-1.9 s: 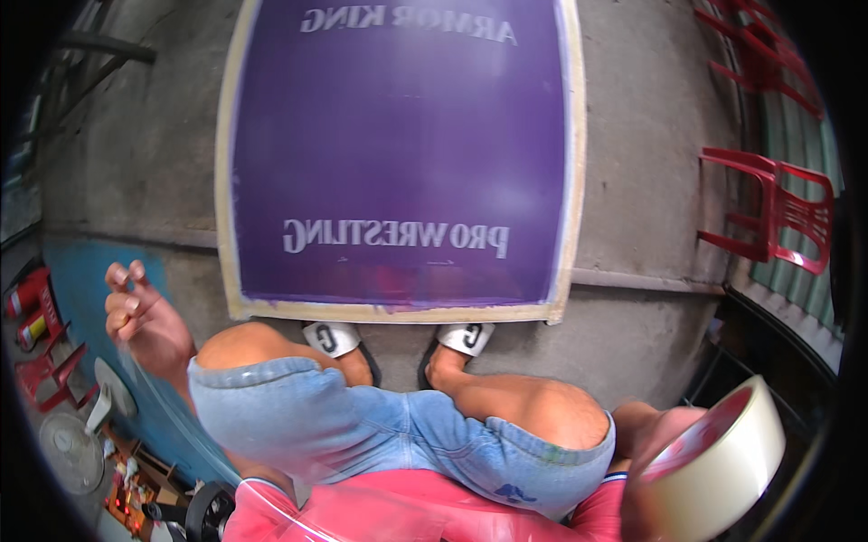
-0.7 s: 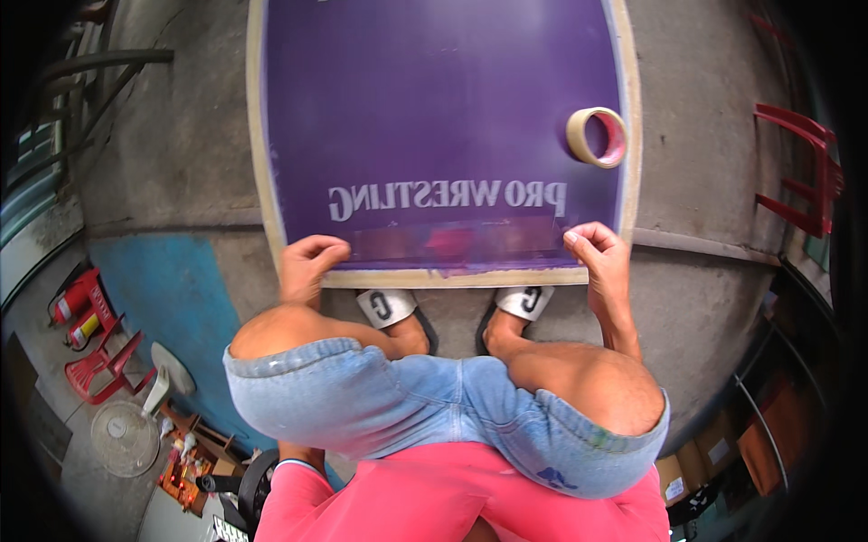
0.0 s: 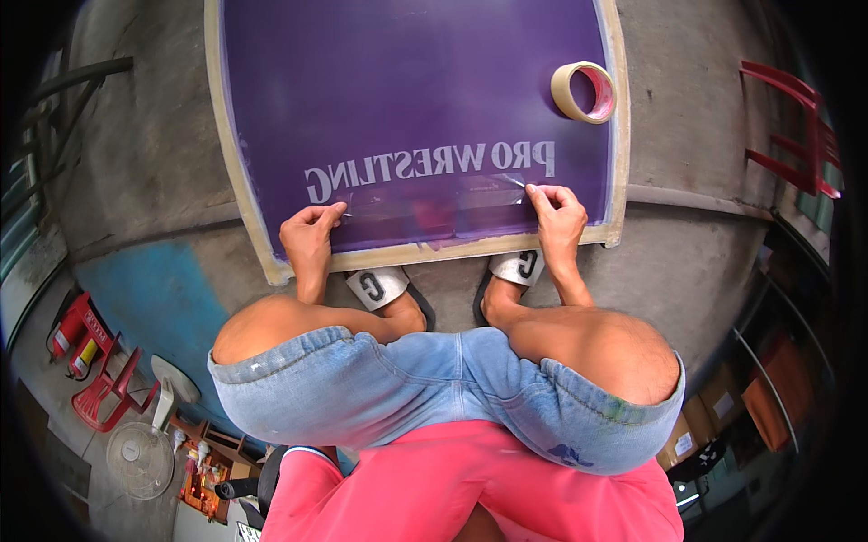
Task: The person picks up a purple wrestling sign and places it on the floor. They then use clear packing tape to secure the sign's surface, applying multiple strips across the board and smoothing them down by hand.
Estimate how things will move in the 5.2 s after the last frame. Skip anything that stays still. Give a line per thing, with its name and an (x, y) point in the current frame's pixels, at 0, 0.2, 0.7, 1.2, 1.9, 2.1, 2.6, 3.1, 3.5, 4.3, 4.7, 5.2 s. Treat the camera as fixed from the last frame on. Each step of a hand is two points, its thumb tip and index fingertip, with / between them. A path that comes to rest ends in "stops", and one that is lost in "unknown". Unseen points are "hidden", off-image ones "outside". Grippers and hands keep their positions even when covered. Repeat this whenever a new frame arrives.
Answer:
roll of clear packing tape: (583, 92) (583, 92) (583, 92) (583, 92) (583, 92) (583, 92) (583, 92) (583, 92) (552, 159) (413, 196) (375, 202) (349, 221)
left hand: (339, 205)/(336, 211) (340, 200)/(335, 207) (342, 197)/(336, 207) (340, 197)/(332, 209) (345, 195)/(331, 210) (342, 197)/(330, 211) (344, 195)/(330, 210) (343, 198)/(332, 210) (340, 203)/(331, 211) (350, 200)/(340, 207) (314, 187)/(318, 206) (297, 218)/(283, 206)
right hand: (532, 187)/(538, 192) (532, 185)/(538, 190) (531, 184)/(538, 191) (525, 185)/(532, 194) (516, 182)/(545, 195) (515, 179)/(542, 192) (518, 176)/(544, 194) (569, 163)/(591, 146) (563, 189)/(565, 182) (451, 221)/(443, 214) (417, 223)/(408, 220) (385, 240)/(381, 236)

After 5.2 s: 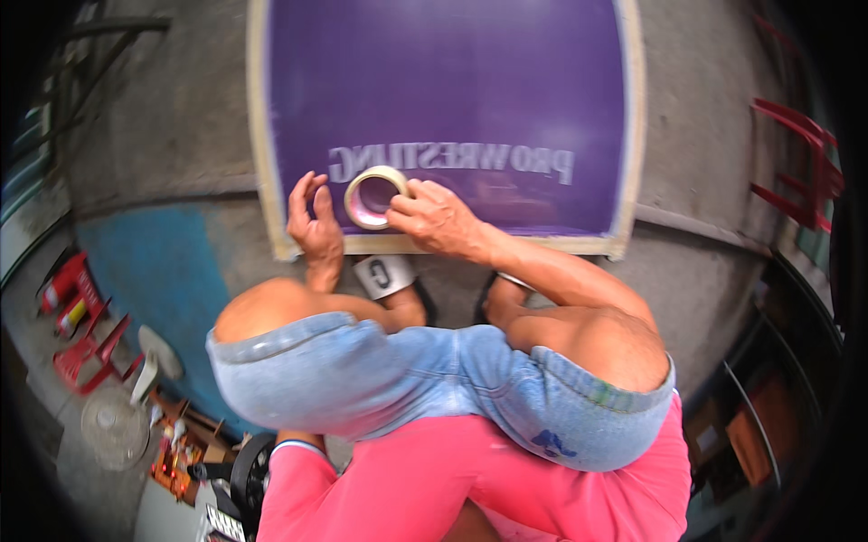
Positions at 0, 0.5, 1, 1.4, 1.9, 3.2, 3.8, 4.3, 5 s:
roll of clear packing tape: (377, 198) (613, 211) (504, 124) (453, 131) (461, 127) (666, 150) (693, 152) (746, 481) (648, 201)
long strip of clear tape: hidden hidden hidden hidden hidden (458, 123) (470, 106) (384, 485) (295, 437)
left hand: (323, 187)/(311, 173) (373, 214)/(355, 181) (465, 133)/(463, 86) (429, 123)/(430, 112) (424, 141)/(416, 136) (246, 131)/(236, 123) (199, 133)/(194, 131) (120, 231)/(116, 229) (118, 216)/(120, 215)
right hand: (407, 224)/(404, 220) (605, 238)/(609, 231) (512, 154)/(511, 143) (452, 153)/(452, 145) (452, 144)/(470, 144) (673, 151)/(678, 151) (688, 155)/(700, 159) unknown

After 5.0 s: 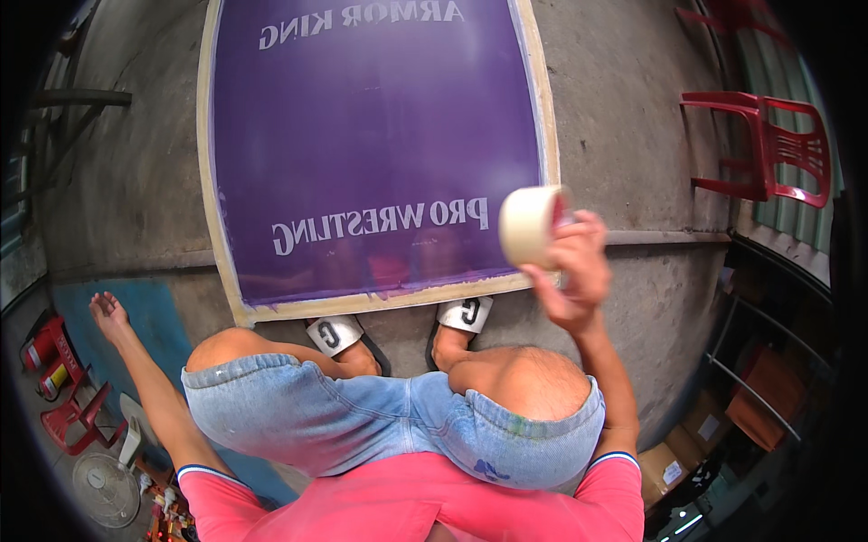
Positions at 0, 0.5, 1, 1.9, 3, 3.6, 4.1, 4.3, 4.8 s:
roll of clear packing tape: (534, 226) (467, 262) (467, 262) (467, 262) (467, 262) (467, 262) (303, 241) (268, 219) (606, 198)
long strip of clear tape: (285, 505) (291, 487) (414, 164) (370, 196) (372, 189) (342, 190) (375, 226) stops
left hand: (85, 305)/(87, 304) (81, 290)/(84, 284) (124, 235)/(123, 230) (192, 221)/(171, 215) (317, 213)/(279, 172) (235, 241)/(197, 228) (215, 204)/(211, 208) (220, 203)/(214, 202) (210, 204)/(220, 202)
right hand: (531, 279)/(549, 264) (583, 428)/(614, 364) (608, 164)/(606, 168) (566, 174)/(567, 179) (566, 172)/(564, 178) (528, 224)/(543, 212) (340, 271)/(332, 263) (284, 246)/(280, 238) (580, 208)/(584, 202)

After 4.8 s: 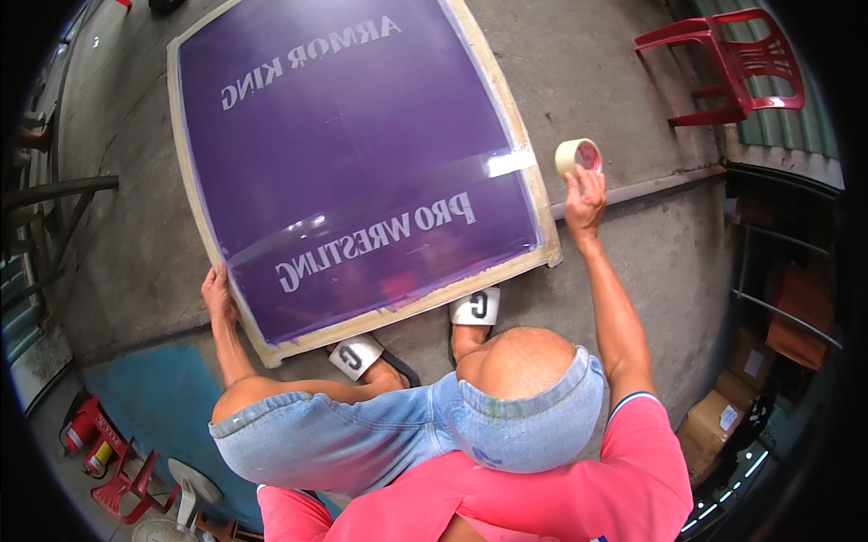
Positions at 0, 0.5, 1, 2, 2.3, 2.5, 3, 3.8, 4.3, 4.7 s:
roll of clear packing tape: (579, 160) (482, 218) (482, 218) (413, 249) (363, 260) (356, 269) (584, 151) (553, 146) (688, 391) (720, 407)
purple wood-framed wrestling sign: (339, 135) (339, 135) (353, 166) stops
long strip of clear tape: hidden hidden hidden hidden hidden hidden (376, 214) (350, 233) (434, 499) (432, 510)
left hand: (220, 258)/(229, 255) (215, 257)/(224, 261) (227, 283)/(244, 282) (414, 257)/(410, 231) (352, 254)/(349, 255) (337, 266)/(337, 271) (185, 287)/(191, 295) (201, 297)/(200, 302) (137, 361)/(142, 362) (139, 358)/(145, 358)
right hand: (565, 178)/(567, 172) (524, 168)/(532, 154) (542, 179)/(537, 182) (440, 281)/(443, 272) (394, 288)/(399, 273) (372, 294)/(377, 275) (576, 155)/(599, 149) (574, 139)/(592, 139) (565, 436)/(603, 413) (580, 458)/(612, 433)

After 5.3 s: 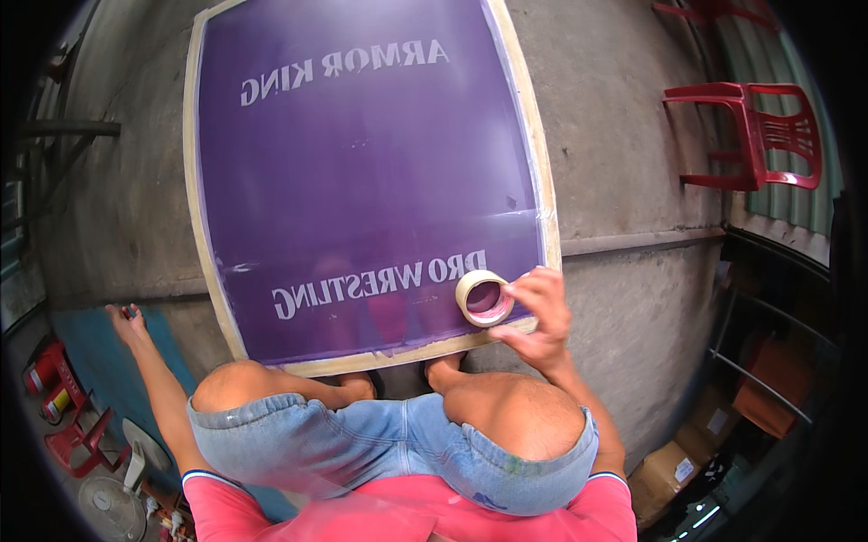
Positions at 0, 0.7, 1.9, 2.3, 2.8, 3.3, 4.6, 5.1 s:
roll of clear packing tape: (484, 298) (485, 297) (485, 297) (485, 297) (485, 297) (465, 296) (477, 210) (477, 210)
long strip of clear tape: (312, 499) (371, 215) (370, 224) (369, 223) (374, 223) (362, 227) stops
left hand: (104, 302)/(111, 304) (165, 258)/(164, 260) (193, 262)/(183, 271) (195, 262)/(174, 270) (315, 274)/(272, 228) (218, 253)/(204, 253) (201, 253)/(207, 250) (205, 236)/(211, 252)
right hand: (495, 339)/(512, 304) (585, 192)/(585, 194) (560, 190)/(565, 196) (558, 189)/(561, 194) (573, 198)/(586, 195) (461, 322)/(455, 315) (521, 219)/(540, 201) (538, 173)/(530, 194)

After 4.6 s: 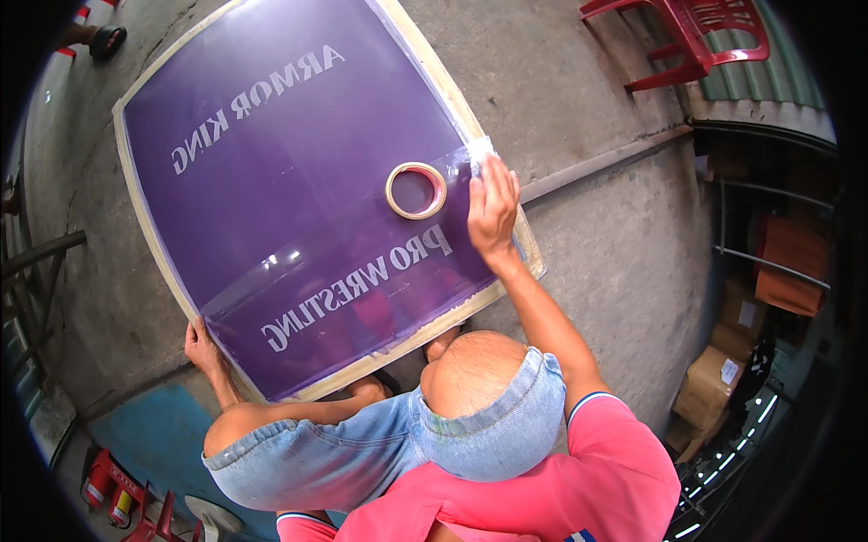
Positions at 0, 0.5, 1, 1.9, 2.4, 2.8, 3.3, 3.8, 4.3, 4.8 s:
roll of clear packing tape: (416, 191) (416, 191) (419, 189) (359, 245) (349, 238) (343, 244) (328, 251) (333, 263) stops
left hand: (194, 316)/(200, 311) (193, 299)/(204, 311) (187, 302)/(191, 297) (335, 274)/(343, 252) (323, 269)/(331, 250) (317, 270)/(321, 275) (306, 279)/(311, 283) (309, 297)/(311, 297) stops
right hand: (466, 181)/(480, 157) (473, 130)/(477, 153) (422, 218)/(419, 201) (372, 273)/(356, 267) (367, 266)/(352, 256) (365, 271)/(352, 259) (346, 283)/(334, 269) (348, 296)/(335, 283) stops

